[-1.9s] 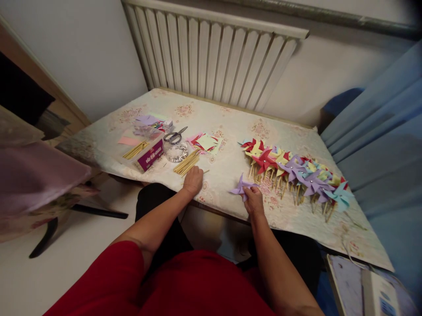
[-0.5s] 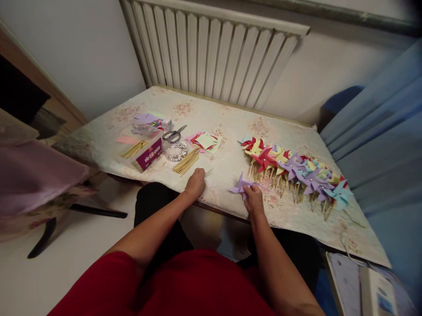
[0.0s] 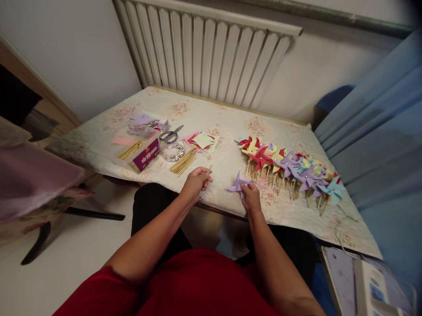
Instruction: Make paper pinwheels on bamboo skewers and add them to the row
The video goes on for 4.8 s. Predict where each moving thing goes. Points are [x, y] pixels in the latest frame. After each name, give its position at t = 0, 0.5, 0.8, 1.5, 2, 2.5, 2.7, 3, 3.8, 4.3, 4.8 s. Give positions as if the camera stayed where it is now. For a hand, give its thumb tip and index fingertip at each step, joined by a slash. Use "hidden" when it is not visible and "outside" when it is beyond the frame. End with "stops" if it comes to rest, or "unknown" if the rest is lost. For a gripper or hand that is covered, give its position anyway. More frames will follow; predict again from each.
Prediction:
bamboo skewer: [204, 182] [203, 186] [203, 187] [204, 189] [205, 190] [206, 176] [208, 173] [205, 172] [202, 168] stops
left hand: [211, 174]/[211, 173] [213, 174]/[209, 175] [213, 174]/[210, 176] [214, 175]/[214, 172] [216, 171]/[218, 169] [215, 165]/[218, 161] [217, 161]/[219, 160] [213, 163]/[215, 163] [210, 161]/[211, 163] stops

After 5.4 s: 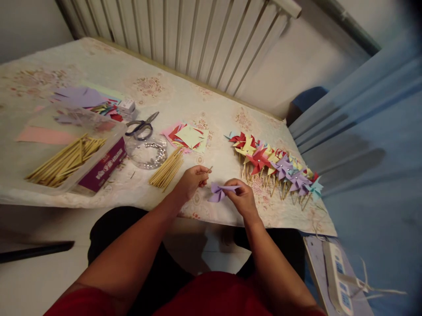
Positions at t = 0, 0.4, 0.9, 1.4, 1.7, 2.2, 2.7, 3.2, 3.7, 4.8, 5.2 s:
purple paper pinwheel: [221, 191] [213, 182] [212, 180] [212, 180] [212, 181] [213, 181] stops
right hand: [223, 189]/[225, 190] [218, 179]/[215, 183] [218, 178]/[216, 180] [218, 178]/[216, 181] [218, 178]/[215, 180] [219, 178]/[216, 181] [219, 178]/[216, 181] [219, 177]/[217, 180] [220, 178]/[216, 181] stops

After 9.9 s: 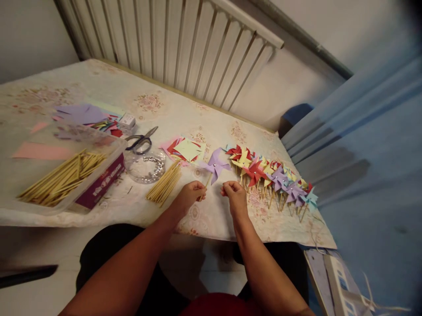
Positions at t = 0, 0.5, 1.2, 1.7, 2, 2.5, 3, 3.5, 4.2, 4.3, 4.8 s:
purple paper pinwheel: [215, 165] [213, 164] [214, 166] [212, 166] [208, 161] [210, 164] [209, 164] [211, 167] [207, 169] [206, 170] [213, 173]
bamboo skewer: [207, 183] [207, 184] [208, 185] [207, 186] [204, 184] [205, 185] [207, 187] [211, 192] [210, 194] [211, 195] [215, 198]
left hand: [208, 190]/[204, 192] [208, 190]/[204, 192] [207, 193]/[205, 193] [208, 191]/[205, 193] [207, 189]/[204, 190] [209, 190]/[205, 192] [198, 193]/[199, 197] [189, 201]/[190, 202] stops
right hand: [224, 183]/[224, 186] [218, 177]/[218, 184] [216, 178]/[217, 186] [213, 179]/[213, 187] [205, 197]/[207, 198] [203, 197]/[204, 197] [206, 199]/[207, 198] [211, 204]/[211, 203] [212, 205]/[211, 205] [212, 205]/[211, 205] [215, 209]/[215, 209]

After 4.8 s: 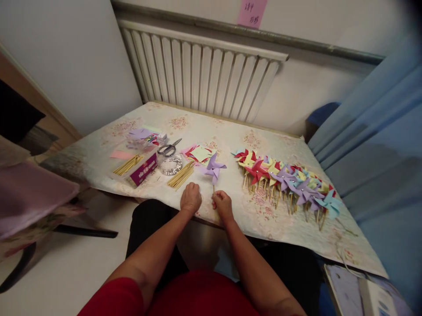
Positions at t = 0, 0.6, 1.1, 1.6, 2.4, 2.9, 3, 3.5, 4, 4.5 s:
purple paper pinwheel: [213, 168] [214, 172] [215, 172] [215, 172] [222, 170] [224, 170] stops

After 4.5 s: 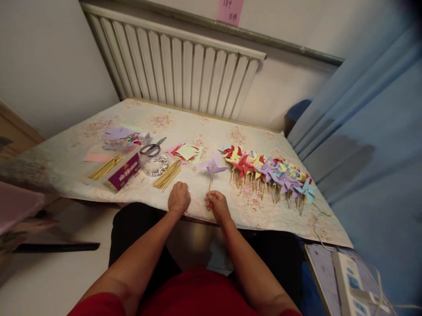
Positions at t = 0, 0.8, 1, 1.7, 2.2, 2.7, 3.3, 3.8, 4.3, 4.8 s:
purple paper pinwheel: [213, 168] [211, 169] [210, 167] [209, 167] [209, 166] [209, 166] [210, 166] [209, 166] [204, 164] [201, 167]
left hand: [185, 191]/[187, 190] [185, 190]/[187, 191] [185, 190]/[187, 190] [185, 190]/[186, 190] [185, 191]/[187, 190] [185, 191]/[186, 191] [186, 190]/[186, 191] [186, 191]/[187, 190] [194, 187]/[196, 177] [196, 190]/[200, 178]

